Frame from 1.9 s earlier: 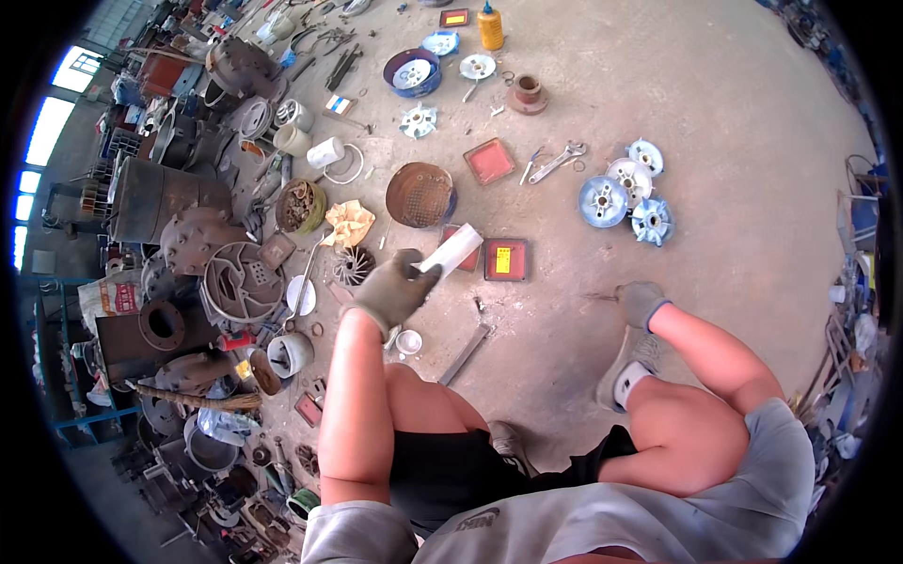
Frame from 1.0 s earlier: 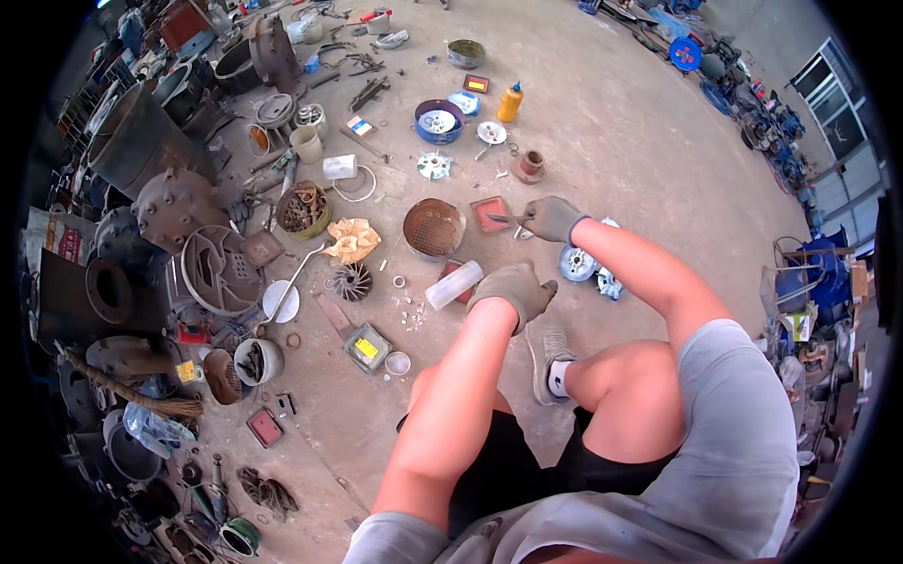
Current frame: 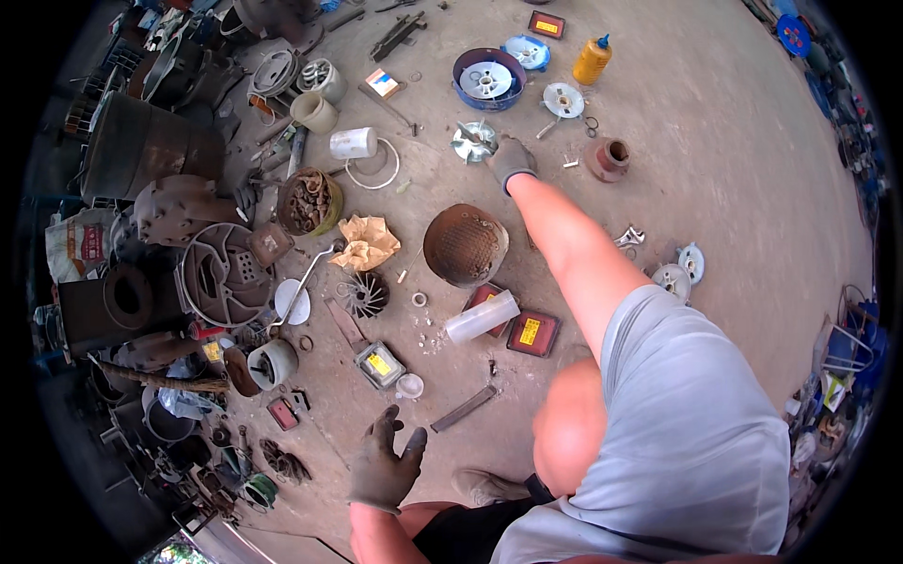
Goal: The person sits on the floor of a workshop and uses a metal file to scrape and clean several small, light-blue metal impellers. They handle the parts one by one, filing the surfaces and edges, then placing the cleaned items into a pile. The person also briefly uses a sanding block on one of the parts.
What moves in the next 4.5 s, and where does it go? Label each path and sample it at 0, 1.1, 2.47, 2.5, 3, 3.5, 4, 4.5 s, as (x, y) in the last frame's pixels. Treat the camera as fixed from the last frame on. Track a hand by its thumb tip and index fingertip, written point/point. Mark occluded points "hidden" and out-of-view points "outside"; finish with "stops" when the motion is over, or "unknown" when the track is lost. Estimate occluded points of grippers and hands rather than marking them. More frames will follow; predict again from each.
light-blue finned impeller: (474, 141) (677, 545) (650, 466) (649, 466) (641, 463) (641, 464) (629, 467) (615, 477)
knife-like metal file: (484, 148) (703, 397) (637, 397) (629, 404) (623, 406) (614, 415) (624, 412) (613, 419)
left hand: (423, 434)/(393, 411) (625, 403)/(627, 385) (609, 435)/(603, 412) (606, 436)/(602, 414) (598, 440)/(597, 424) (597, 434)/(595, 417) (591, 432)/(594, 412) (575, 416)/(582, 420)
right hand: (489, 154)/(500, 144) (703, 417)/(692, 414) (638, 416)/(633, 409) (638, 419)/(632, 412) (633, 415)/(634, 410) (622, 428)/(623, 421) (627, 423)/(631, 420) (623, 431)/(627, 421)

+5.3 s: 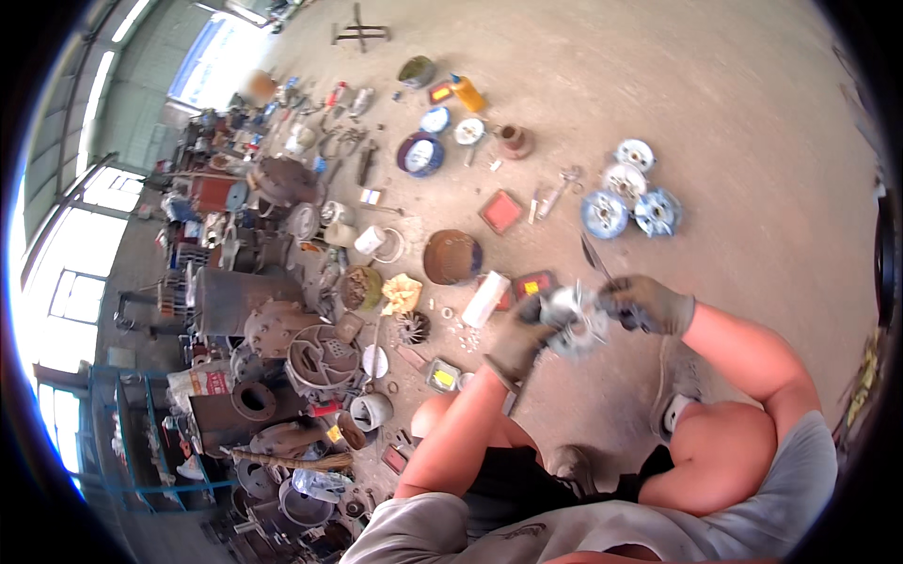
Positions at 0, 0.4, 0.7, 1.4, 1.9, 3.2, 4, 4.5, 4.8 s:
light-blue finned impeller: (574, 320) (554, 299) (546, 297) (530, 293) (534, 305) (525, 312) (539, 308) (550, 310) (549, 305)
knife-like metal file: (598, 265) (592, 265) (583, 310) (576, 310) (614, 261) (595, 286) (590, 289) (594, 296) (595, 296)
left hand: (565, 318)/(562, 292) (548, 305)/(552, 286) (539, 302)/(539, 279) (528, 300)/(518, 271) (528, 303)/(537, 287) (523, 303)/(530, 287) (532, 300)/(538, 290) (548, 300)/(546, 294) (544, 299)/(546, 293)
right hand: (603, 299)/(597, 305) (602, 282)/(604, 295) (600, 312)/(609, 320) (595, 315)/(602, 317) (621, 270)/(632, 270) (614, 288)/(627, 284) (617, 297)/(620, 290) (611, 302)/(619, 300) (616, 303)/(628, 302)

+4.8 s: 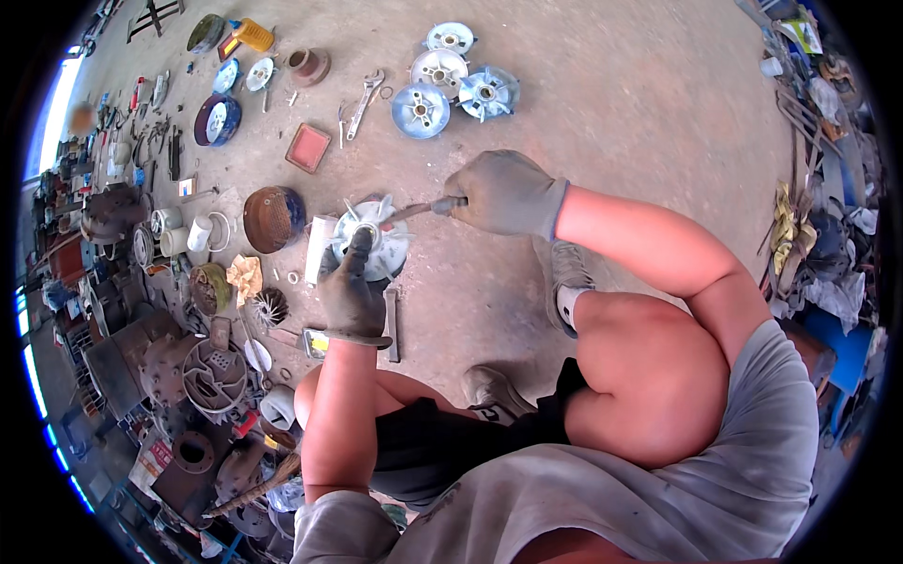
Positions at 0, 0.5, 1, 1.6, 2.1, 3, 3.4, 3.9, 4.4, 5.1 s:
light-blue finned impeller: (370, 238) (382, 227) (372, 241) (376, 250) (369, 251) (390, 265) (392, 264) (395, 259) (393, 269) (401, 235)
knife-like metal file: (422, 209) (453, 190) (474, 164) (466, 178) (436, 214) (460, 183) (445, 194) (439, 193) (425, 198) (432, 149)
left hand: (359, 233)/(362, 224) (398, 243)/(378, 231) (385, 256)/(366, 246) (390, 264)/(369, 256) (382, 266)/(364, 260) (367, 255)/(387, 235) (374, 256)/(387, 230) (375, 247)/(385, 231) (364, 255)/(382, 235) (404, 257)/(377, 218)
right hand: (451, 210)/(468, 204) (474, 188)/(491, 180) (484, 157)/(503, 152) (476, 178)/(495, 163) (457, 206)/(479, 192) (475, 180)/(492, 167) (467, 193)/(494, 177) (459, 191)/(484, 176) (438, 201)/(471, 190) (437, 204)/(433, 215)

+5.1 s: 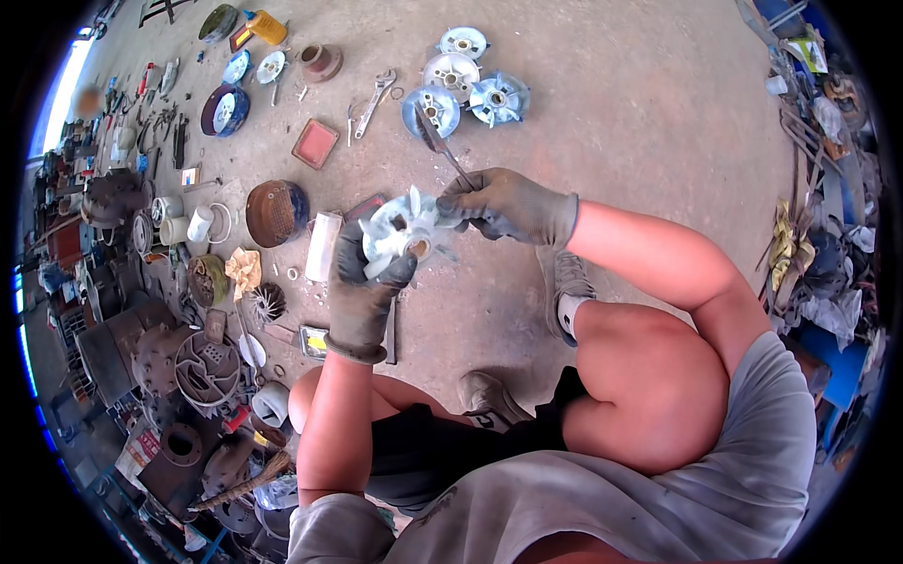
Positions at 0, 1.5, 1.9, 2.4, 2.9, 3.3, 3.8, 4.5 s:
light-blue finned impeller: (409, 234) (389, 249) (403, 259) (402, 254) (393, 259) stops
knife-like metal file: (444, 149) (454, 211) (454, 228) (474, 237) (443, 232) (436, 229) (465, 187) (445, 234)
left hand: (412, 255)/(385, 216) (408, 264)/(393, 249) (416, 277)/(399, 261) (417, 272)/(399, 258) (403, 266)/(387, 237) (384, 256)/(385, 235) (376, 256)/(393, 240) (388, 261)/(381, 236)
right hand: (447, 205)/(441, 216) (478, 200)/(508, 186) (477, 218)/(501, 198) (493, 224)/(517, 202) (471, 219)/(497, 203) (461, 217)/(481, 200) (480, 183)/(506, 176) (467, 224)/(505, 220)

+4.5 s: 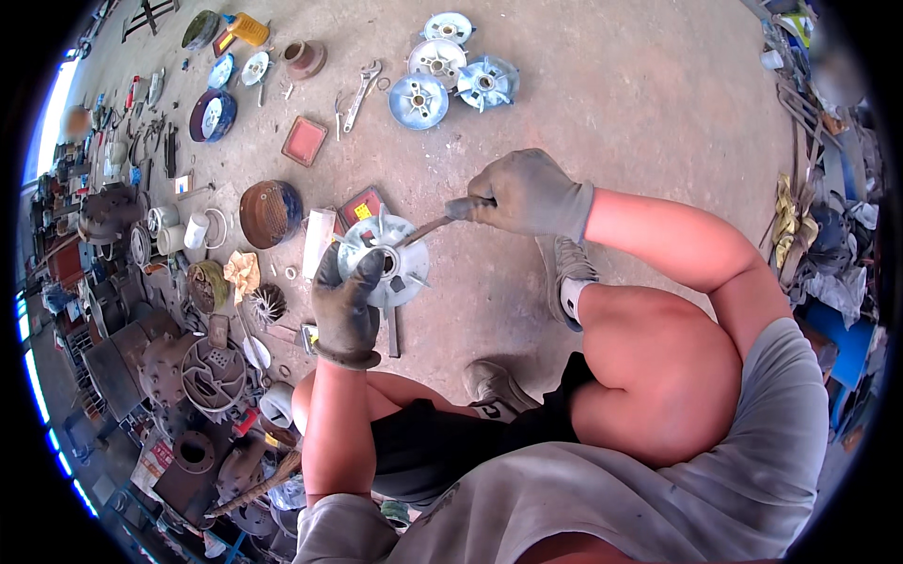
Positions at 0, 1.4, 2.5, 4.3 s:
light-blue finned impeller: (384, 259) (383, 270) (357, 243) (401, 252)
knife-like metal file: (435, 224) (418, 169) (459, 179) (437, 221)
left hand: (377, 256)/(369, 230) (381, 277)/(363, 243) (360, 253)/(345, 230) (383, 246)/(392, 231)
right hand: (456, 212)/(497, 206) (435, 169)/(466, 162) (464, 174)/(487, 169) (457, 195)/(487, 178)

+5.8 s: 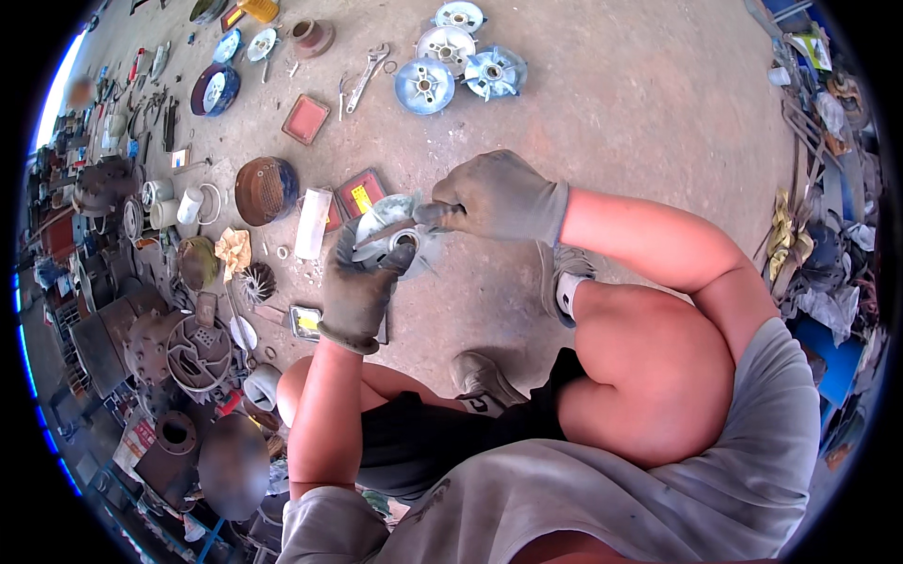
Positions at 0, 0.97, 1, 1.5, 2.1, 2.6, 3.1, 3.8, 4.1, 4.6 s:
light-blue finned impeller: (395, 235) (396, 240) (400, 240) (426, 259) (410, 248) (399, 241) (414, 259) (415, 290) (423, 284) (427, 238)
knife-like metal file: (399, 226) (445, 205) (456, 184) (460, 241) (452, 223) (474, 175) (448, 191) (458, 189) (451, 207) (426, 176)
left hand: (406, 246)/(387, 217) (412, 256)/(397, 232) (412, 257)/(397, 232) (430, 278)/(418, 243) (419, 261)/(406, 231) (410, 263)/(389, 233) (424, 268)/(407, 236) (409, 293)/(416, 257) (421, 289)/(422, 258) (439, 259)/(414, 216)
right hand: (435, 216)/(454, 205) (473, 191)/(490, 175) (481, 177)/(499, 163) (479, 223)/(493, 203) (474, 203)/(492, 186) (490, 176)/(510, 161) (462, 181)/(488, 164) (466, 193)/(495, 170) (463, 202)/(487, 180) (445, 218)/(440, 220)

